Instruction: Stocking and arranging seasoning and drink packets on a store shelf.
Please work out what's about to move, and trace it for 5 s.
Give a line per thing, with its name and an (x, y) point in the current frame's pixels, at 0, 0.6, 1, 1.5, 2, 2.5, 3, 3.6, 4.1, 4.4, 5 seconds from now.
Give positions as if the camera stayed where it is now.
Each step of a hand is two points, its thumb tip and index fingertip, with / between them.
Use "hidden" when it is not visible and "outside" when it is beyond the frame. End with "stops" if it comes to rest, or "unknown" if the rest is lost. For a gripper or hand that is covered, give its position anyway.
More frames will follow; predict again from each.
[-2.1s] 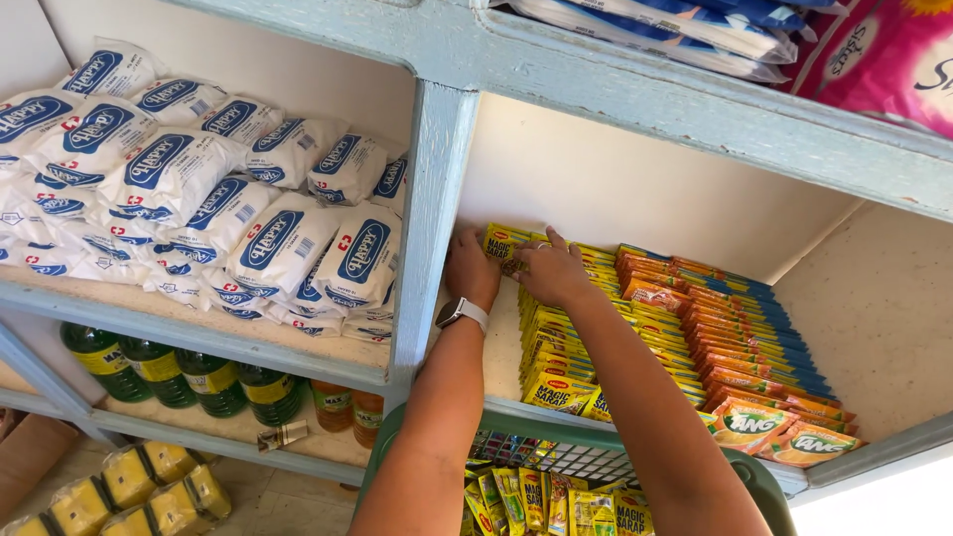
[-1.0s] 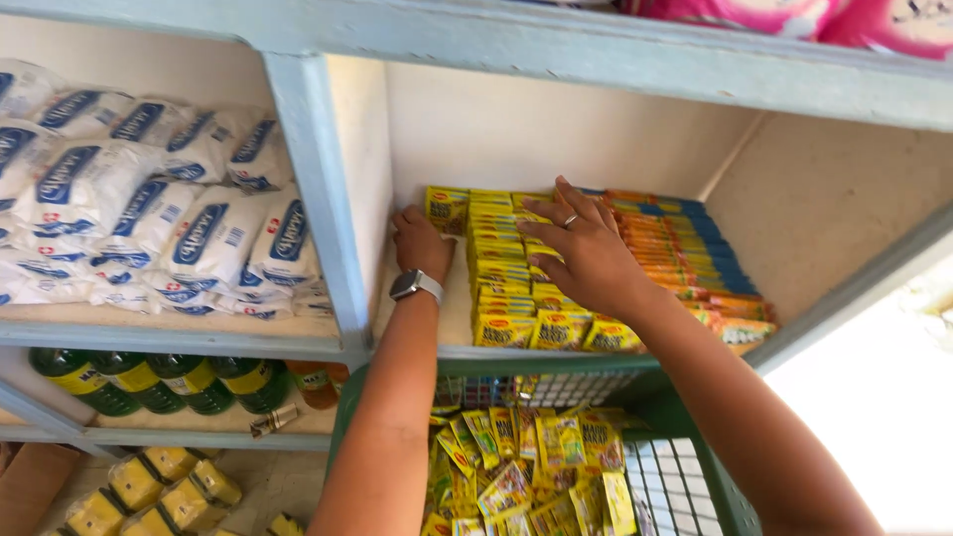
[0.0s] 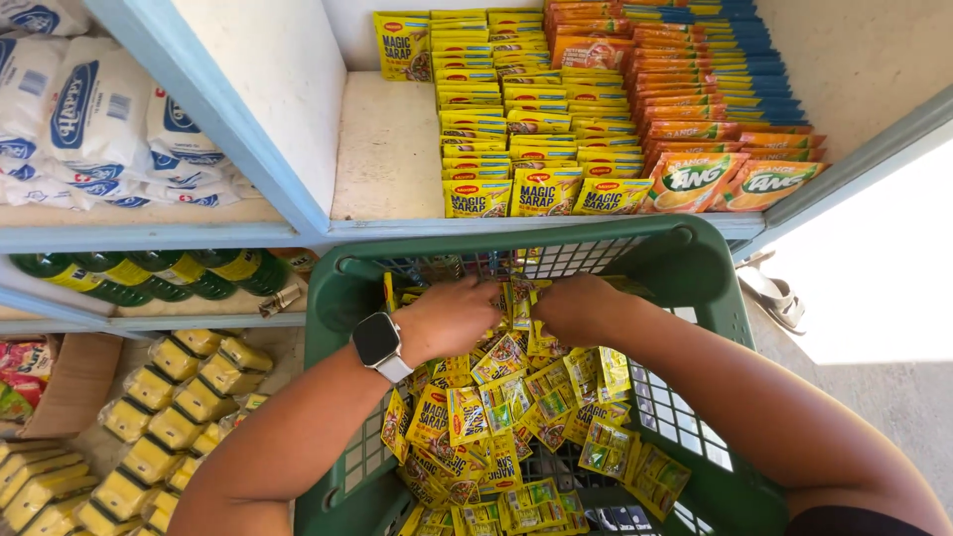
yellow Magic Sarap seasoning packet: (500, 360) (510, 357) (513, 351) (501, 339) (532, 153) outside (406, 32) (417, 35) (419, 35) (421, 37) (410, 43)
left hand: (483, 343)/(490, 329) (487, 348)/(490, 344) (500, 338)/(516, 317) (515, 315)/(516, 276) (509, 166)/(503, 123) outside (392, 43)/(376, 18) (409, 56)/(393, 38) (411, 62)/(392, 41) (423, 69)/(386, 38) (433, 66)/(369, 37)
right hand: (548, 340)/(543, 327) (555, 327)/(543, 313) (552, 336)/(539, 317) (529, 334)/(531, 327) (552, 181)/(547, 179) outside (440, 53)/(418, 13) (436, 68)/(426, 32) (435, 76)/(428, 33) (440, 77)/(432, 31) (551, 166)/(528, 114)

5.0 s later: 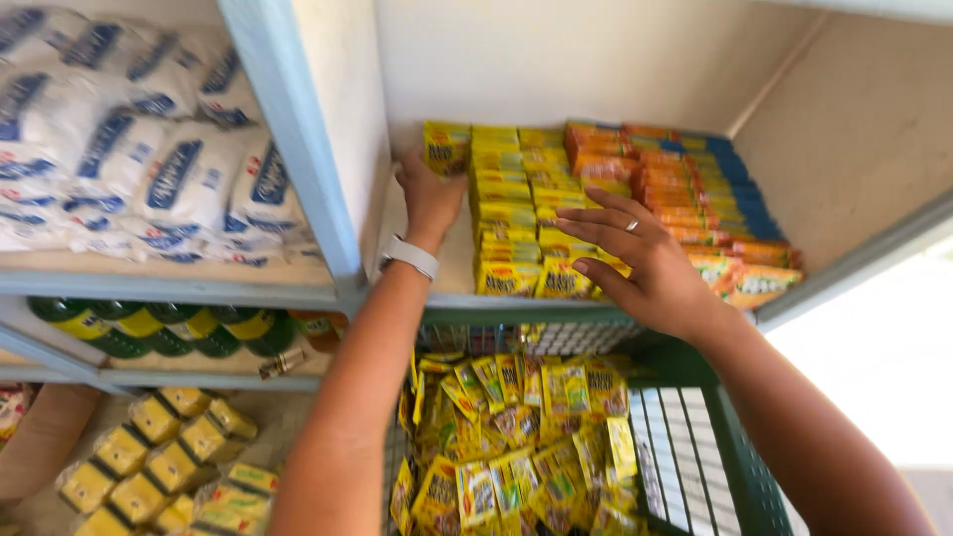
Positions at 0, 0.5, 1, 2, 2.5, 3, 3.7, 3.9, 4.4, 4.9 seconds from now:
yellow Magic Sarap seasoning packet: hidden hidden hidden (561, 416) (588, 228) (489, 121) (466, 160) (469, 158) (471, 159) (469, 175)
left hand: (469, 175)/(419, 148) (575, 401)/(578, 393) (520, 496)/(529, 464) (542, 463)/(545, 451) (573, 223)/(545, 207) (490, 123)/(477, 105) (460, 171)/(439, 156) (464, 171)/(441, 156) (466, 177)/(443, 159) (465, 183)/(441, 157)
right hand: (577, 267)/(561, 225) (561, 420)/(551, 397) (581, 430)/(580, 423) (570, 408)/(560, 402) (584, 254)/(592, 231) (524, 108)/(519, 97) (499, 167)/(488, 147) (489, 176)/(487, 156) (486, 187)/(489, 159) (503, 187)/(496, 159)

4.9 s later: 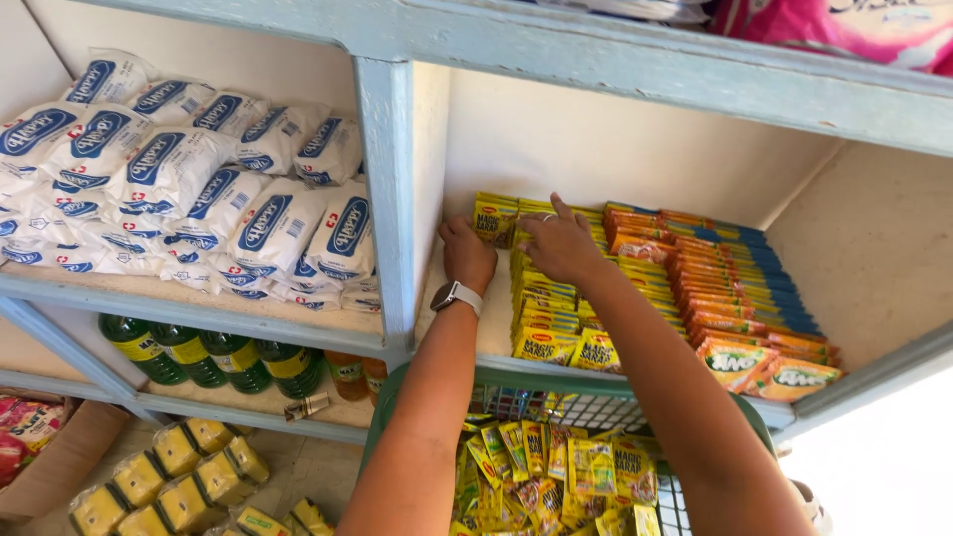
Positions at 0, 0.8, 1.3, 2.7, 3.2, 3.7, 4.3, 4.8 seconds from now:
yellow Magic Sarap seasoning packet: hidden hidden hidden (535, 490) (566, 459) (569, 419) (606, 281) (523, 206)
left hand: (486, 243)/(465, 217) (550, 364)/(541, 355) (509, 471)/(509, 462) (526, 459)/(528, 459) (561, 440)/(550, 438) (566, 439)/(562, 414) (583, 295)/(604, 263) (503, 206)/(499, 193)
right hand: (523, 250)/(518, 223) (548, 474)/(547, 472) (576, 500)/(572, 480) (571, 493)/(577, 482) (566, 430)/(556, 437) (566, 438)/(551, 423) (594, 292)/(611, 257) (549, 204)/(546, 189)

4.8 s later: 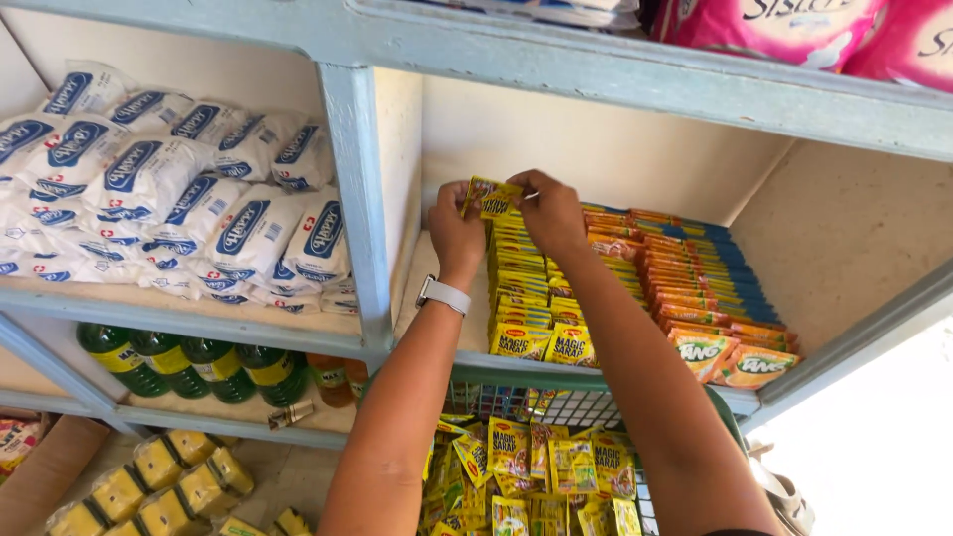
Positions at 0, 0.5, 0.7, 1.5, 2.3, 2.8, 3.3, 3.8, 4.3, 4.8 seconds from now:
yellow Magic Sarap seasoning packet: (493, 199) (466, 228) (468, 231) (472, 235) (480, 240) stops
yellow Magic Sarap seasoning packet: hidden hidden hidden hidden hidden hidden hidden (527, 469) (529, 464) (547, 473)
left hand: (475, 201)/(471, 188) (453, 233)/(444, 221) (455, 238)/(444, 226) (461, 240)/(447, 225) (492, 222)/(478, 200) (520, 487)/(527, 480) (509, 461)/(521, 439) (503, 473)/(516, 443) (496, 460)/(502, 455) (530, 449)/(566, 461)
right hand: (517, 197)/(514, 183) (491, 238)/(481, 219) (490, 244)/(484, 226) (494, 246)/(495, 227) (562, 410)/(547, 394) (561, 495)/(541, 467) (551, 498)/(529, 460) (556, 492)/(527, 450) (561, 491)/(572, 478) (561, 470)/(550, 441)

